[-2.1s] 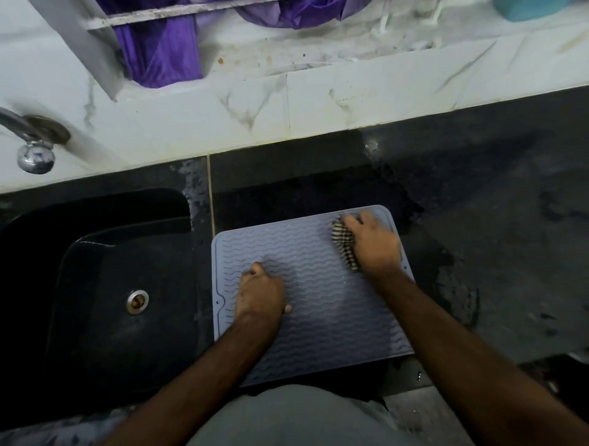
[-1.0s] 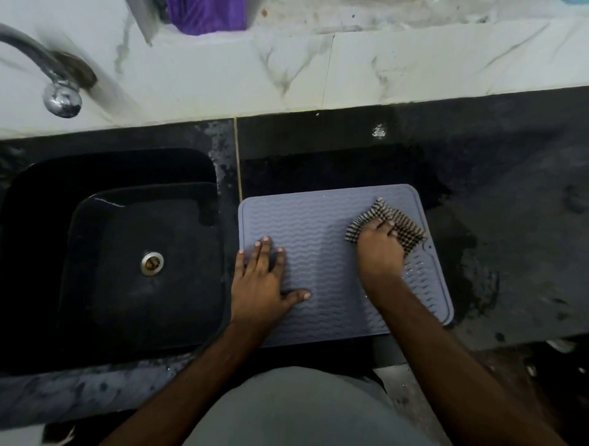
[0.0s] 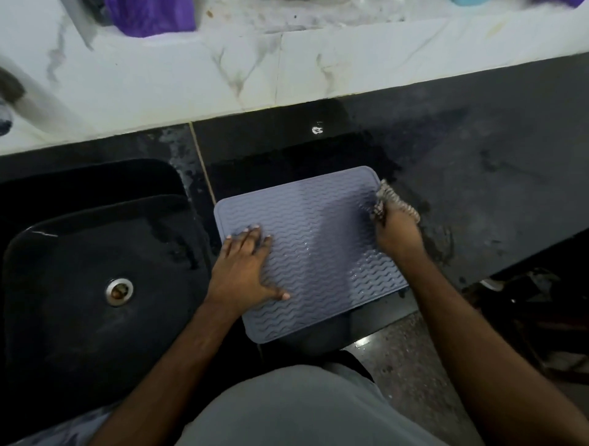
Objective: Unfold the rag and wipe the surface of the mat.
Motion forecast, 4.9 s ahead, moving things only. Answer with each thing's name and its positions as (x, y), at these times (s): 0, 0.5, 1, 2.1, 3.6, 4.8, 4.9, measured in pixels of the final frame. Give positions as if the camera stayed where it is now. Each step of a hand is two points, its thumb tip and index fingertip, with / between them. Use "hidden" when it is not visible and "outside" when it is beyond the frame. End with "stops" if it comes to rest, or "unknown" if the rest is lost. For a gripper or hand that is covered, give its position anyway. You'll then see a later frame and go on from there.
checkered rag: (393, 201) (331, 242) (269, 263) (276, 268) (330, 249) (375, 222) (370, 220)
left hand: (292, 292)/(270, 230) (275, 306)/(255, 237) (247, 311)/(245, 223) (279, 274)/(258, 249) (277, 252)/(245, 239) (309, 285)/(268, 241) (296, 304)/(266, 243)
right hand: (377, 219)/(383, 199) (299, 263)/(321, 240) (253, 309)/(247, 276) (277, 276)/(273, 245) (337, 252)/(322, 229) (370, 246)/(383, 204) (369, 243)/(371, 217)

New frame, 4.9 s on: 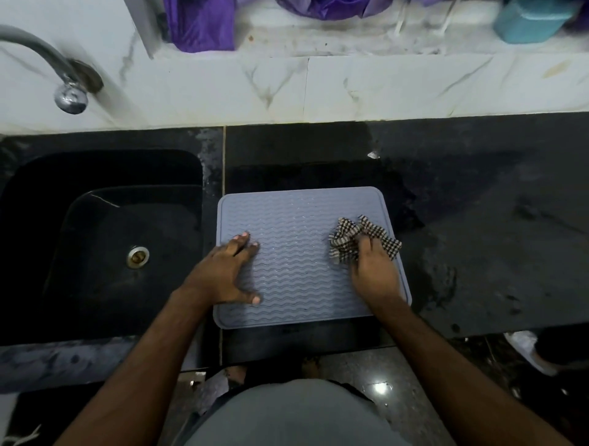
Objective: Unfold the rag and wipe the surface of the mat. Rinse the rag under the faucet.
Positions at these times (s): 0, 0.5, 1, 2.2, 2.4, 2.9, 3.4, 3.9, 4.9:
checkered rag: (361, 239) (330, 241) (258, 244) (123, 193) (102, 185) (118, 200) outside (10, 111) (52, 122)
left hand: (262, 299)/(255, 239) (258, 300)/(245, 229) (239, 296)/(237, 217) (104, 147)/(140, 163) (65, 120)/(120, 133) (54, 171)/outside outside/(17, 118) (30, 137)/(24, 129) (6, 103)/outside
right hand: (355, 262)/(362, 237) (311, 244)/(321, 241) (245, 249)/(254, 248) (108, 176)/(131, 122) (104, 256)/(93, 119) (110, 153)/(79, 143) outside (43, 121)/outside (63, 119)/(67, 106)

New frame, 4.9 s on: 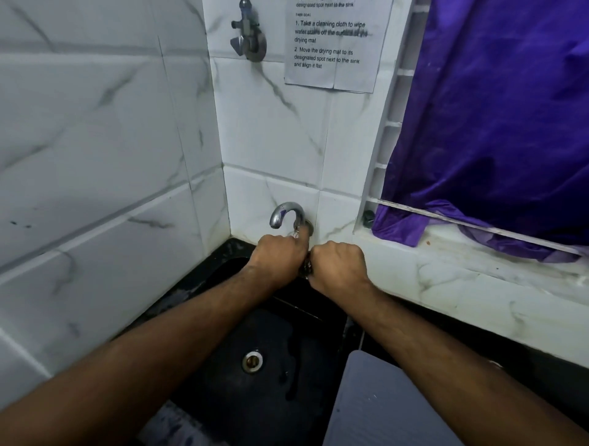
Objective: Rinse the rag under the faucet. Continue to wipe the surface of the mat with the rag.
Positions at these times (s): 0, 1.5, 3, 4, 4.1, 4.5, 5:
checkered rag: (306, 266) (299, 289) (294, 333) (368, 413) (375, 418) (440, 431) (451, 420)
left hand: (294, 250)/(301, 223) (287, 276)/(298, 254) (284, 335)/(282, 323) (374, 368)/(376, 389) (379, 366)/(381, 393) (396, 352)/(418, 396) (442, 401)/(444, 397)
right hand: (313, 266)/(318, 259) (299, 290)/(307, 285) (296, 341)/(301, 332) outside outside/(393, 445) (425, 440)/(445, 416) (468, 426)/(477, 405)

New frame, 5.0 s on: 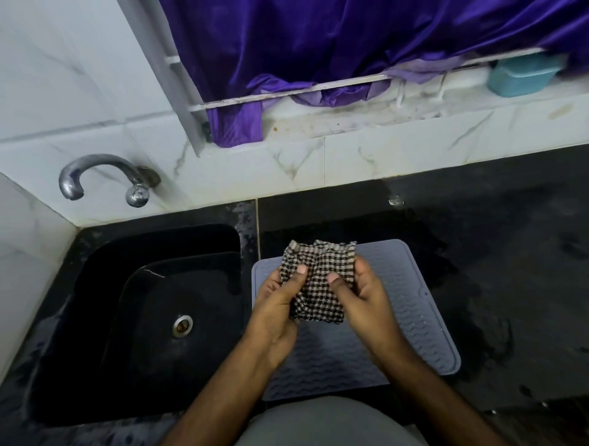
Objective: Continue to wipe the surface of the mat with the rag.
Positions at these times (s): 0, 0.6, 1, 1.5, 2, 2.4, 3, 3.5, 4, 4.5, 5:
checkered rag: (318, 279) (338, 287) (403, 298) (419, 297) (367, 304) (365, 302) (288, 317) (290, 331) (285, 325) (395, 308) (349, 325)
left hand: (305, 270)/(311, 263) (325, 282)/(337, 270) (312, 326)/(305, 301) (350, 349)/(332, 291) (342, 347)/(332, 291) (257, 367)/(262, 299) (256, 367)/(265, 300) (262, 361)/(268, 296) (270, 369)/(266, 287) (265, 367)/(291, 303) (268, 369)/(293, 302)
right hand: (330, 275)/(332, 255) (344, 264)/(328, 269) (399, 287)/(411, 278) (403, 315)/(403, 298) (346, 325)/(352, 306) (355, 321)/(372, 293) (268, 338)/(295, 312) (310, 331)/(287, 308) (304, 337)/(282, 340) (426, 330)/(396, 321) (337, 341)/(349, 318)

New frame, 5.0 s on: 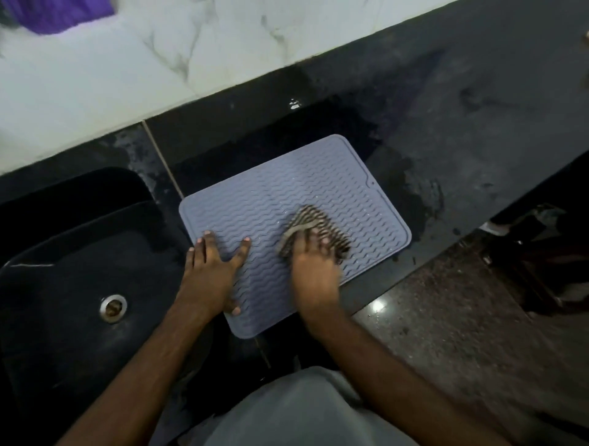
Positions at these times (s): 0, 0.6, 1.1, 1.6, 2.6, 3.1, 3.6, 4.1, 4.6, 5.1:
checkered rag: (312, 233) (395, 209) (282, 259) (380, 215) (333, 235) (348, 193) (246, 272) (363, 218) (237, 283) (227, 316)
left hand: (243, 308)/(246, 232) (246, 306)/(244, 232) (245, 306)/(244, 232) (242, 307)/(244, 234) (265, 303)/(257, 251) (263, 312)/(233, 245) (253, 320)/(231, 246) (268, 320)/(245, 245) (246, 325)/(224, 242) (231, 345)/(209, 250)
right hand: (305, 253)/(309, 226) (389, 231)/(393, 206) (301, 281)/(297, 263) (372, 242)/(372, 215) (361, 244)/(355, 220) (361, 218)/(360, 188) (255, 295)/(250, 271) (360, 242)/(356, 217) (254, 297)/(252, 278) (248, 323)/(228, 299)

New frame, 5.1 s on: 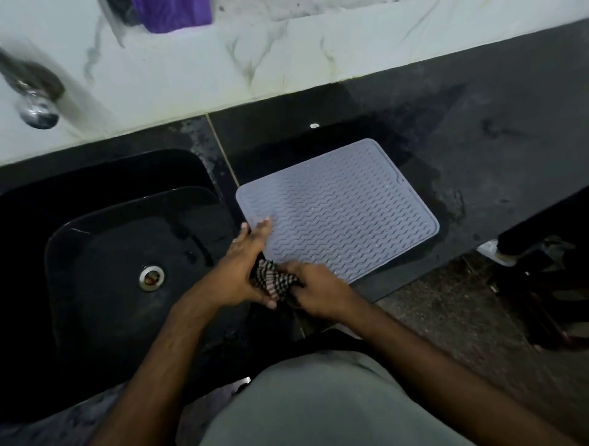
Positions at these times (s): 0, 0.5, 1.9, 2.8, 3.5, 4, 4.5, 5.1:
checkered rag: (275, 280) (304, 230) (318, 175) (291, 176) (284, 184) (353, 159) (377, 155) (262, 197)
left hand: (278, 304)/(267, 220) (297, 195)/(303, 199) (279, 213)/(262, 201) (276, 231)/(253, 215) (276, 220)/(259, 198) (273, 207)/(266, 189) (267, 211)/(254, 191) (272, 233)/(256, 214)
right hand: (294, 287)/(277, 267) (320, 188)/(323, 173) (305, 174)/(308, 165) (295, 176)/(279, 164) (291, 189)/(271, 178) (360, 166)/(344, 153) (375, 160)/(368, 145) (254, 208)/(236, 197)

